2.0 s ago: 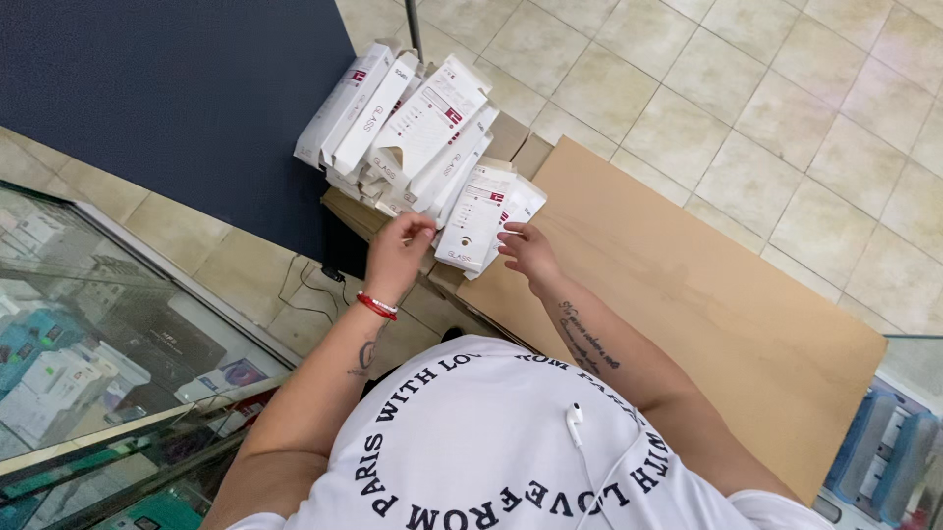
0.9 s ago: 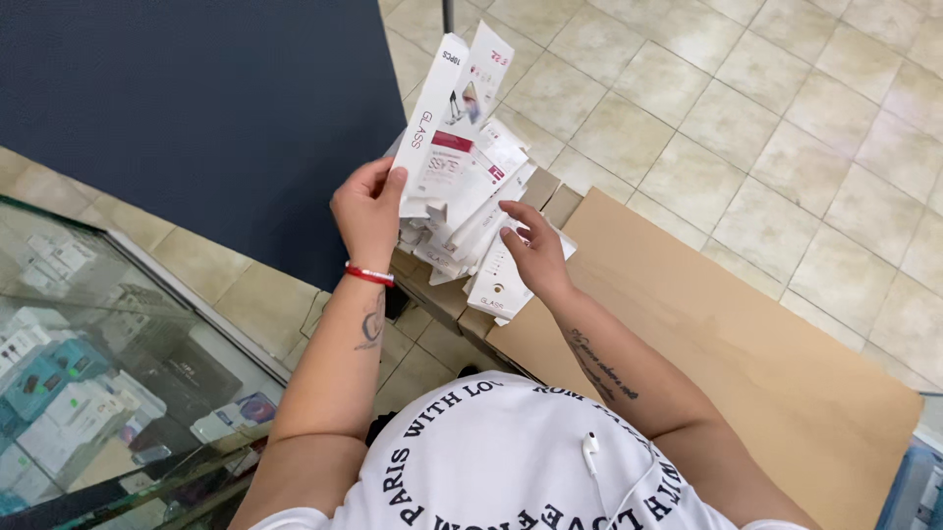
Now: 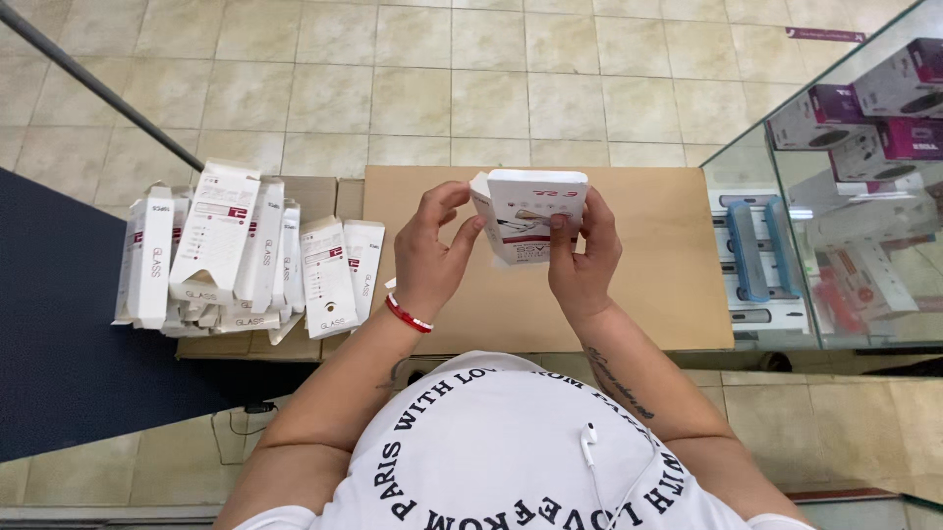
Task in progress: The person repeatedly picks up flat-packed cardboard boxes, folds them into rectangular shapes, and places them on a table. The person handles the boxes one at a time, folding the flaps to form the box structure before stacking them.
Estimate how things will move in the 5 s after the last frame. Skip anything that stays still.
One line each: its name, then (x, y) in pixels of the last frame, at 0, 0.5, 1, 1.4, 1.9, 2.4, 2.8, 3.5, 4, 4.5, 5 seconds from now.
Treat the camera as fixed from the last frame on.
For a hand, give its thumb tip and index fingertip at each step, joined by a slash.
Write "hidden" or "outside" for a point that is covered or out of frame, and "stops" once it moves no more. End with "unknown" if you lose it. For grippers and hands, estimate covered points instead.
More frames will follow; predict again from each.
white screen protector box with magenta stripe: (530, 215) (527, 208) (532, 211) (536, 222) (513, 208) (510, 185) (507, 154) (502, 171) (522, 213) (526, 215) (521, 221)
left hand: (482, 216)/(467, 177) (508, 213)/(503, 183) (506, 192)/(507, 189) (524, 224)/(509, 173) (509, 198)/(486, 171) (506, 199)/(478, 192) (508, 219)/(491, 212) (482, 226)/(449, 151) (501, 236)/(476, 166) (492, 210)/(489, 160) (494, 209)/(496, 164)
right hand: (557, 220)/(583, 186) (552, 232)/(572, 205) (535, 247)/(553, 228) (529, 278)/(535, 186) (525, 253)/(528, 221) (525, 242)/(525, 215) (535, 228)/(539, 204) (560, 215)/(592, 162) (556, 223)/(567, 179) (555, 232)/(563, 201) (560, 217)/(543, 222)

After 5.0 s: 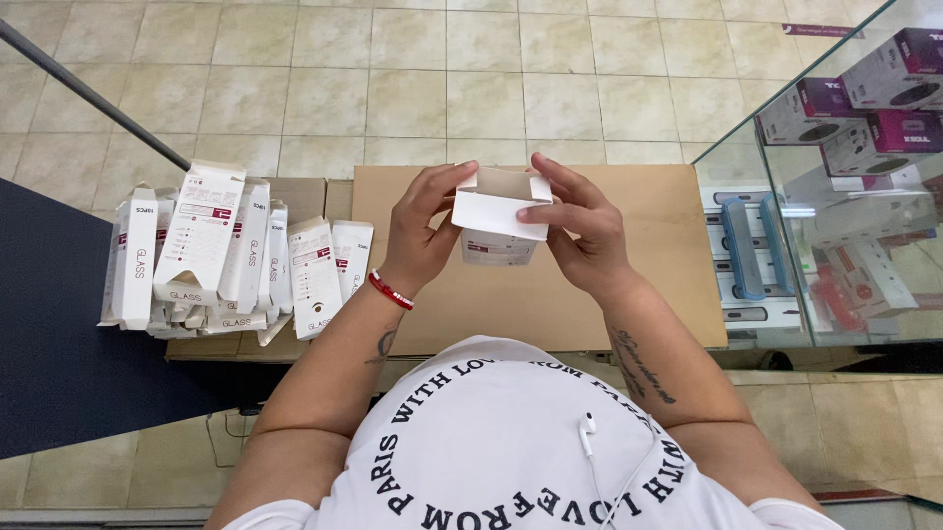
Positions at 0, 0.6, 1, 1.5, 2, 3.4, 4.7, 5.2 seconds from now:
white screen protector box with magenta stripe: (501, 216) (491, 198) (500, 211) (503, 223) (507, 231) (508, 194) (626, 231) (683, 216)
left hand: (471, 204)/(471, 159) (469, 186)/(478, 162) (462, 189)/(456, 151) (463, 190)/(473, 152) (507, 229)/(498, 190) (425, 189)/(424, 156) (622, 214)/(607, 204) (580, 290)/(581, 261)
right hand: (537, 212)/(518, 216) (525, 215)/(496, 220) (493, 253)/(482, 241) (494, 266)/(500, 206) (493, 270)/(517, 221) (584, 209)/(604, 150) (619, 280)/(663, 229) (670, 240)/(707, 218)

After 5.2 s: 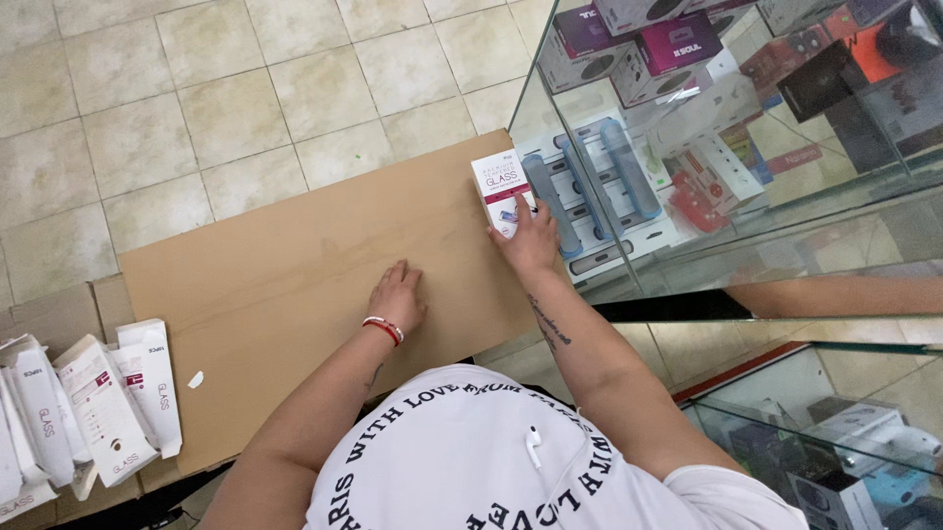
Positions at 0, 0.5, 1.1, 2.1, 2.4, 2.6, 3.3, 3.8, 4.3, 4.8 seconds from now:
white screen protector box with magenta stripe: outside outside outside outside outside outside (68, 329) (207, 316) (231, 316) (220, 336)
left hand: (425, 307)/(419, 274) (413, 302)/(409, 272) (214, 389)/(220, 373) outside outside outside (112, 392)/outside (158, 353)/(117, 320) (202, 311)/(187, 290) (206, 326)/(161, 287)
right hand: (490, 231)/(520, 195) (478, 223)/(502, 184) (249, 298)/(253, 308) outside outside (10, 463)/outside (114, 332)/(104, 292) (275, 322)/(255, 299) (265, 325)/(241, 301) (254, 301)/(247, 291)

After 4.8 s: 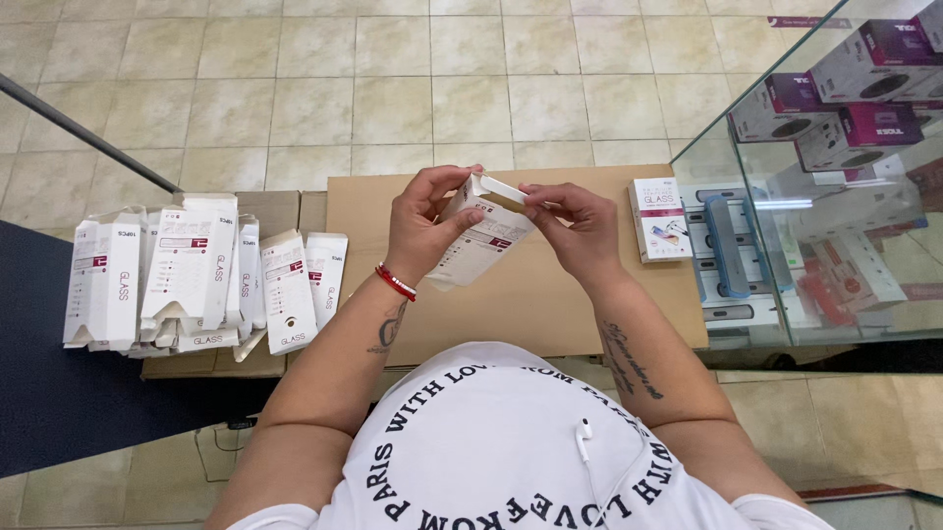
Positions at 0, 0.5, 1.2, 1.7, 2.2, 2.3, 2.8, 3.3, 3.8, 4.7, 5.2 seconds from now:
white screen protector box with magenta stripe: (480, 230) (477, 234) (486, 225) (486, 212) (495, 175) (497, 172) (506, 200) (495, 226) (473, 209) (526, 233) (518, 248)
left hand: (485, 214)/(467, 174) (477, 211)/(463, 162) (475, 202)/(468, 184) (466, 223)/(440, 201) (441, 225)/(401, 175) (448, 225)/(412, 180) (472, 241)/(448, 182) (465, 213)/(468, 172) (455, 198)/(470, 171) (473, 228)/(469, 179) (485, 248)/(481, 178)
right hand: (521, 209)/(524, 197) (523, 208)/(512, 207) (507, 224)/(510, 182) (527, 214)/(515, 186) (554, 198)/(615, 156) (540, 203)/(597, 153) (547, 211)/(587, 164) (533, 224)/(536, 185) (507, 241)/(499, 233) (480, 278)/(493, 263) (485, 295)/(469, 227)

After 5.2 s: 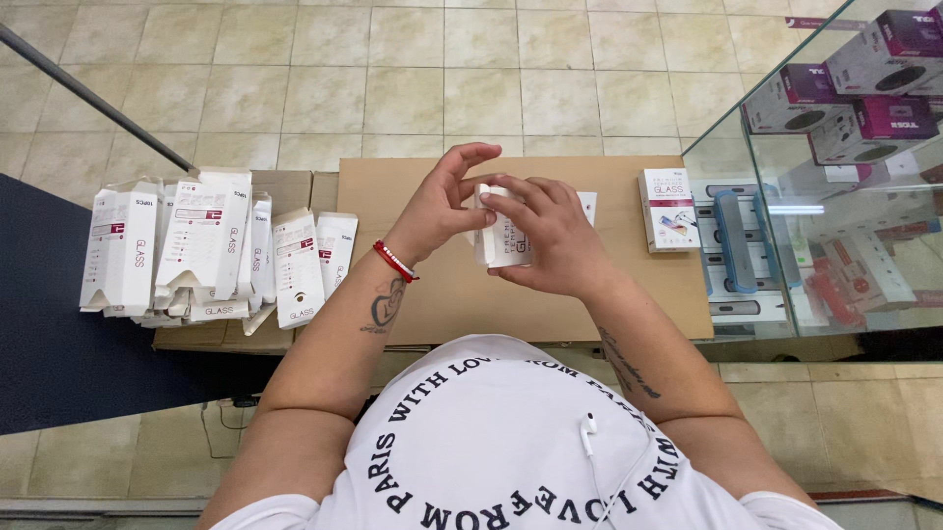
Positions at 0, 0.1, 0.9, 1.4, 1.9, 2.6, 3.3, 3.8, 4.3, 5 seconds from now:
white screen protector box with magenta stripe: (528, 225) (528, 223) (499, 227) (507, 213) (507, 205) (501, 201) (495, 197) (492, 188) (568, 200) (617, 206)
left hand: (495, 224)/(493, 154) (499, 220)/(491, 159) (497, 218)/(490, 183) (496, 218)/(486, 187) (496, 232)/(493, 196) (490, 220)/(481, 197) (484, 212)/(479, 197) (435, 155)/(435, 147) (533, 150)/(533, 156) (616, 220)/(592, 199)
right hand: (494, 272)/(480, 202) (492, 266)/(489, 195) (484, 270)/(507, 216) (482, 258)/(516, 198) (486, 243)/(515, 202) (484, 229)/(500, 193) (476, 228)/(494, 191) (537, 255)/(552, 182) (594, 257)/(607, 227) (661, 259)/(674, 228)

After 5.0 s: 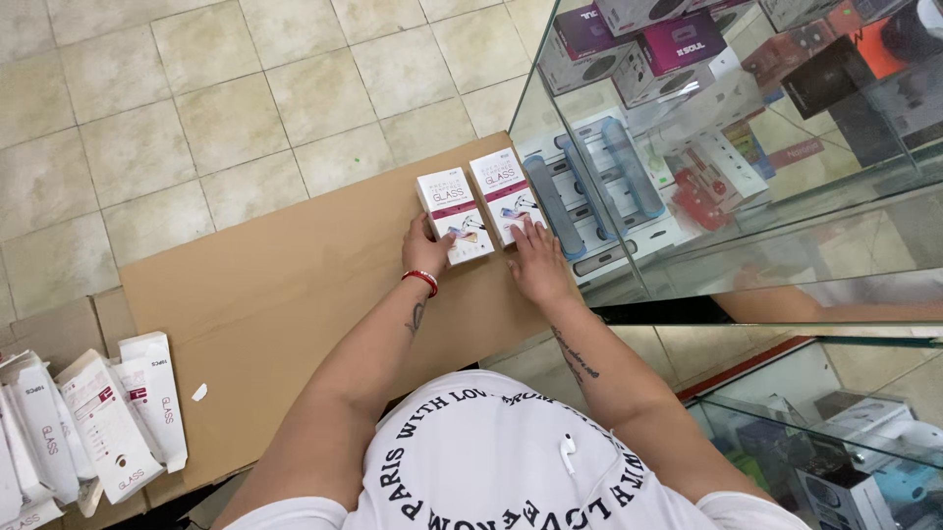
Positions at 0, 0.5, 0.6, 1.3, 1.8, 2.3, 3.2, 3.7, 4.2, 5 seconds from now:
white screen protector box with magenta stripe: (109, 425) (109, 425) (109, 425) (109, 425) (109, 425) (124, 413) (159, 335) (197, 343) (202, 346) (214, 317)
left hand: (456, 234)/(428, 215) (466, 231)/(440, 209) (465, 231)/(439, 211) (236, 360)/(239, 347) (44, 518)/(52, 501) (65, 494)/(74, 478) (127, 421)/(52, 376) (142, 407)/(37, 360) (147, 396)/(32, 356) (159, 384)/(118, 353)
right hand: (512, 263)/(514, 225) (514, 266)/(511, 229) (514, 267)/(511, 229) (326, 302)/(326, 304) (95, 431)/(132, 439) (139, 432)/(143, 397) (183, 389)/(168, 332) (209, 373)/(149, 304) (195, 377)/(144, 334) (232, 338)/(178, 278)

